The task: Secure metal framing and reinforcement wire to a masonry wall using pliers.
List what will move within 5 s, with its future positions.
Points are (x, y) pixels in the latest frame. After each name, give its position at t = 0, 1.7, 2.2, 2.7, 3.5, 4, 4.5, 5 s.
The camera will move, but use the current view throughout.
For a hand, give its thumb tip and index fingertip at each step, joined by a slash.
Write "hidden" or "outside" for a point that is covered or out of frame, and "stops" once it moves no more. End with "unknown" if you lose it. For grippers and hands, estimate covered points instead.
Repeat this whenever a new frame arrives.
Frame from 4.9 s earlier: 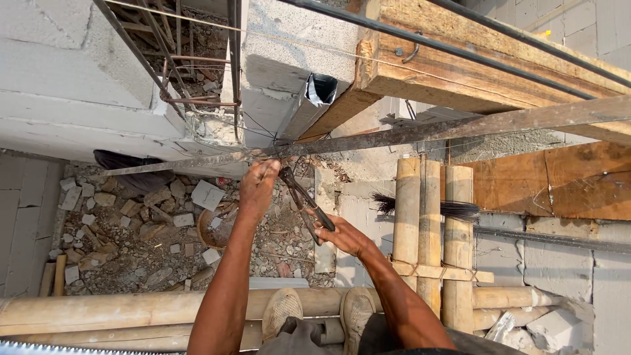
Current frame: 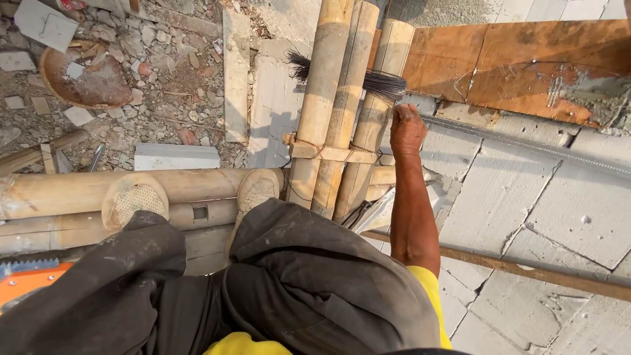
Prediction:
thin tie wire strand: hidden (396, 129) (449, 129) (613, 172) outside outside outside outside
right hand: (396, 109)/(396, 111) (397, 139)/(403, 144) (500, 135)/(505, 150) outside outside outside outside outside

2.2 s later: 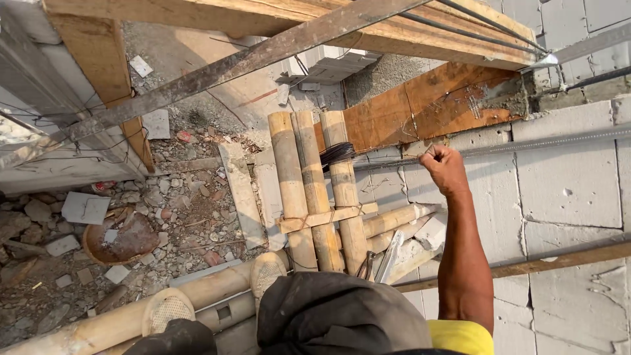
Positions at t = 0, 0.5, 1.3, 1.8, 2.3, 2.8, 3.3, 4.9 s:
thin tie wire strand: (389, 165) (435, 163) (286, 90) (301, 121) (315, 105) (332, 97) (322, 121) hidden
right hand: (425, 157)/(433, 166) (521, 164)/(546, 190) (331, 72)/(324, 83) (335, 87)/(352, 102) (443, 59)/(466, 27) (470, 69)/(479, 61) (406, 110)/(402, 106) unknown

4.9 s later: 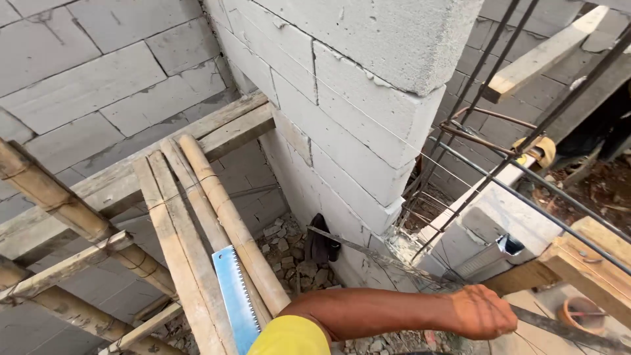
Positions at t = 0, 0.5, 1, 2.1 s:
left hand: (493, 326)/(488, 324) (484, 323)/(466, 317) (466, 325)/(460, 329) outside

